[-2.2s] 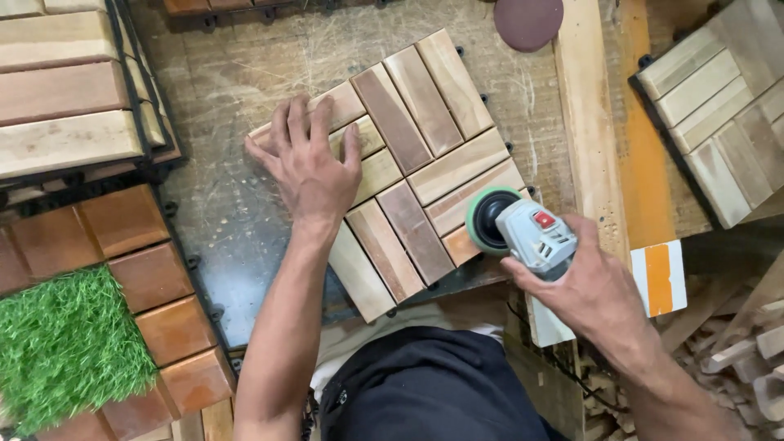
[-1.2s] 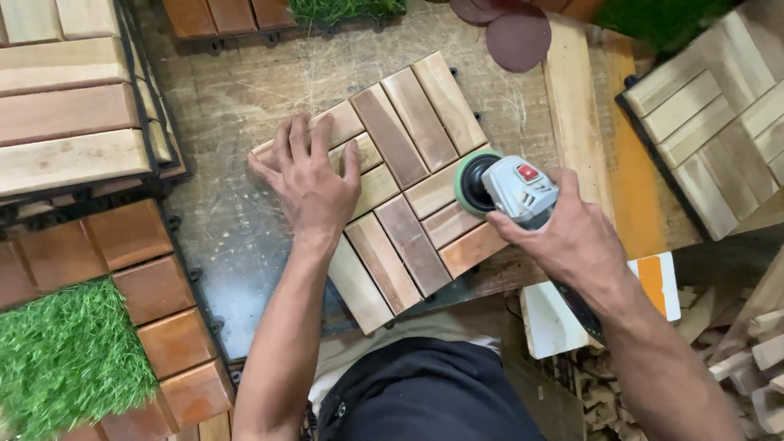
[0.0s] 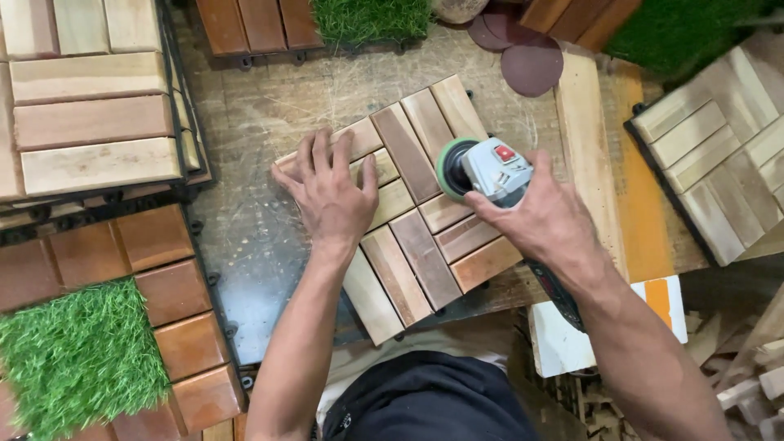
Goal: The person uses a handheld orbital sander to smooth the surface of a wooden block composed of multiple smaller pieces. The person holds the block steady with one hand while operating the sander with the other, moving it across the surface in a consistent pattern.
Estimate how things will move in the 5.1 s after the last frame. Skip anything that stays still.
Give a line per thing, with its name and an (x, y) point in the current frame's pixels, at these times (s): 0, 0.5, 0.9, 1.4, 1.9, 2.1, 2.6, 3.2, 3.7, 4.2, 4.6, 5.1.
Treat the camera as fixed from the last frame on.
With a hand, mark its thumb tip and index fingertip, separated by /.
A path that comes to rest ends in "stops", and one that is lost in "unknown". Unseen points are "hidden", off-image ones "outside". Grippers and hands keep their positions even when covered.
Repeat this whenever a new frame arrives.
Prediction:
handheld sander with green pad: (490, 172) (511, 161) (491, 162) (461, 141) (485, 112) (469, 108) (429, 105) (466, 94) (416, 98) (415, 104) (355, 132) (305, 154)
square tile of pale wooden slats: (415, 206) (414, 207) (414, 208) (414, 207) (413, 207) (413, 207) (413, 206) (414, 205) (413, 207) (407, 211) (401, 217) (399, 219)
left hand: (368, 159)/(351, 136) (369, 160)/(350, 136) (369, 159)/(350, 135) (355, 159)/(351, 136) (357, 159)/(350, 135) (356, 158)/(349, 135) (357, 157)/(342, 133) (358, 156)/(343, 135) (350, 159)/(328, 130) (371, 258)/(313, 231) (372, 261)/(311, 236) (371, 272)/(312, 246)
right hand: (474, 195)/(524, 163) (489, 179)/(545, 151) (472, 187)/(524, 152) (443, 166)/(495, 131) (464, 129)/(522, 102) (446, 130)/(504, 100) (410, 132)/(464, 97) (446, 117)/(500, 88) (396, 124)/(451, 88) (397, 131)/(455, 92) (341, 161)/(396, 116) (289, 185)/(346, 134)

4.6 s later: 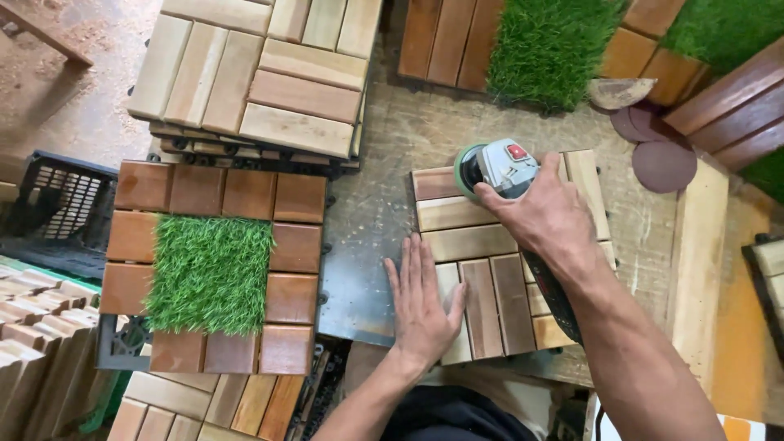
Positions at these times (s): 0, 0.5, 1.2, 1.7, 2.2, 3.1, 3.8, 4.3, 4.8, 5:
handheld sander with green pad: (502, 169) (454, 172) (471, 217) (483, 205) (474, 176) (520, 173) (605, 164) (622, 159) (546, 155) (517, 153)
left hand: (465, 284)/(426, 242) (462, 293)/(423, 251) (392, 273)/(393, 238) (380, 219)/(380, 192) (391, 223)/(386, 198) (431, 202)/(418, 169) (434, 181)/(432, 166) (433, 178)/(433, 165) (430, 176)/(430, 165) (420, 175)/(420, 152)
right hand: (485, 188)/(540, 167) (434, 193)/(491, 168) (458, 238)/(509, 205) (463, 232)/(516, 200) (458, 198)/(513, 171) (503, 192)/(558, 170) (582, 171)/(641, 167) (600, 159)/(659, 163) (521, 161)/(580, 154) (493, 161)/(549, 152)

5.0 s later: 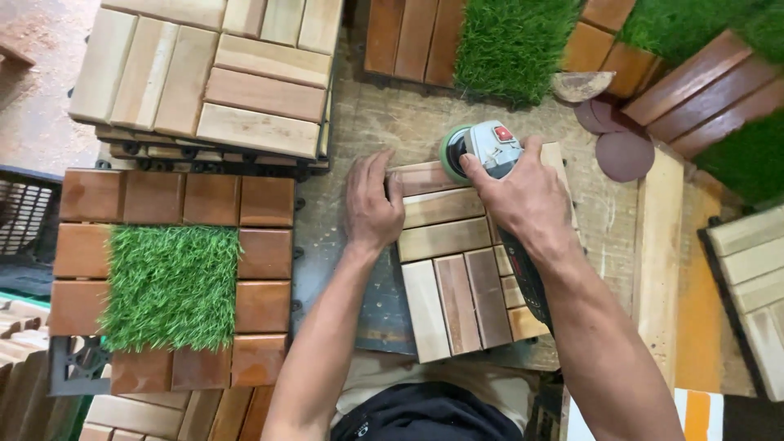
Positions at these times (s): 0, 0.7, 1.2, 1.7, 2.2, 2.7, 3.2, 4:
handheld sander with green pad: (490, 149) (452, 189) (439, 206) (487, 205) (510, 210) (534, 212) (532, 229) (468, 249)
left hand: (395, 174)/(394, 151) (364, 174)/(377, 152) (361, 186)/(373, 154) (402, 182)/(400, 162) (406, 181)/(405, 167) (410, 181)/(406, 169) (412, 182)/(405, 169) (399, 181)/(405, 168)
right hand: (467, 158)/(521, 147) (431, 202)/(485, 179) (424, 222)/(475, 192) (465, 222)/(522, 200) (489, 223)/(543, 205) (513, 223)/(570, 208) (510, 243)/(570, 225) (450, 267)/(503, 241)

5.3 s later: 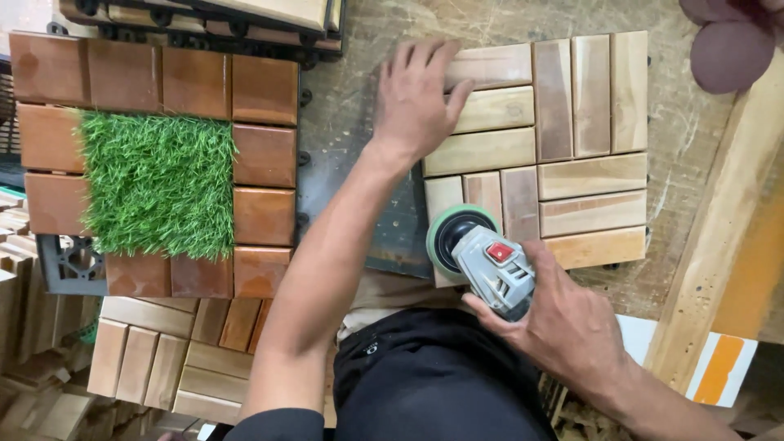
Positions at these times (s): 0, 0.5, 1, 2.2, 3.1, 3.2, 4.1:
handheld sander with green pad: (489, 263) (504, 292) (601, 212) (576, 208) (576, 167) (564, 184) (530, 250)
square tile of pale wooden slats: (537, 164) (537, 161) (538, 160) (537, 156) stops
left hand: (471, 83)/(457, 46) (515, 76)/(512, 34) (500, 127)/(486, 60) (474, 276)/(466, 209) (483, 124)/(490, 67) stops
right hand: (472, 308)/(529, 243) (490, 334)/(545, 270) (575, 238)/(644, 210) (554, 240)/(618, 203) (551, 198)/(618, 161) (540, 217)/(608, 177) (509, 291)/(569, 238)

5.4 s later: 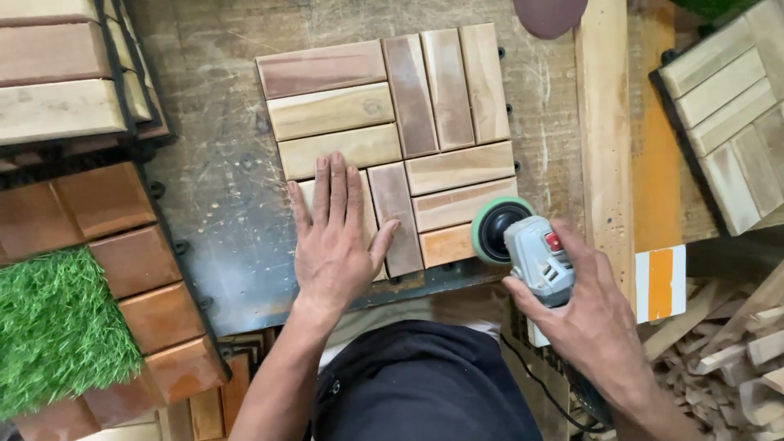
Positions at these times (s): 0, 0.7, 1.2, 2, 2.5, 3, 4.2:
handheld sander with green pad: (533, 251) (534, 230) (511, 212) (488, 205) (539, 176) (514, 154) (536, 157)
left hand: (401, 220)/(353, 165) (384, 215)/(357, 167) (384, 214)/(358, 166) (384, 215)/(358, 167) stops
right hand: (510, 290)/(557, 216) (512, 260)/(558, 191) (489, 243)/(534, 176) (471, 240)/(508, 173) (517, 197)/(567, 136) (490, 180)/(540, 116) (515, 177)/(568, 114)

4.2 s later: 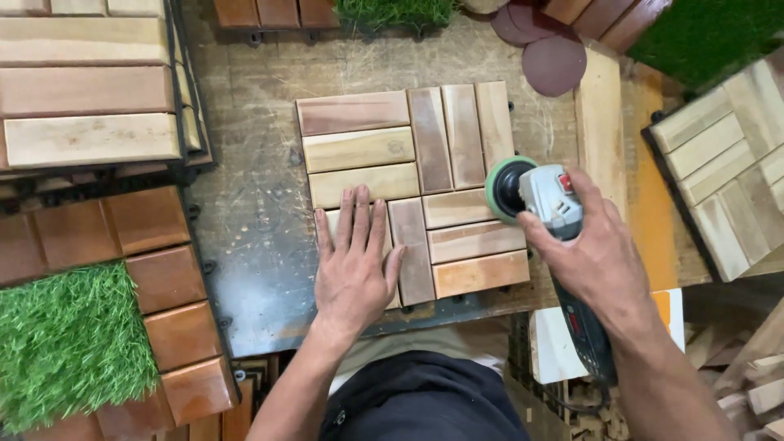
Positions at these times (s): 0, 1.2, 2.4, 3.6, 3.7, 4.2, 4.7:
handheld sander with green pad: (544, 198) (533, 131) (505, 175) (461, 79) (456, 82) (451, 131) (464, 180)
left hand: (406, 246)/(382, 197) (452, 279)/(419, 208) (452, 279)/(420, 213) (449, 274)/(418, 209) (449, 274)/(418, 210) (443, 265)/(417, 217) (419, 250)/(396, 213)
right hand: (525, 216)/(571, 162) (517, 147)/(547, 92) (488, 205)/(516, 139) (445, 99)/(475, 34) (440, 104)/(468, 36) (438, 161)/(459, 95) (453, 215)/(470, 145)

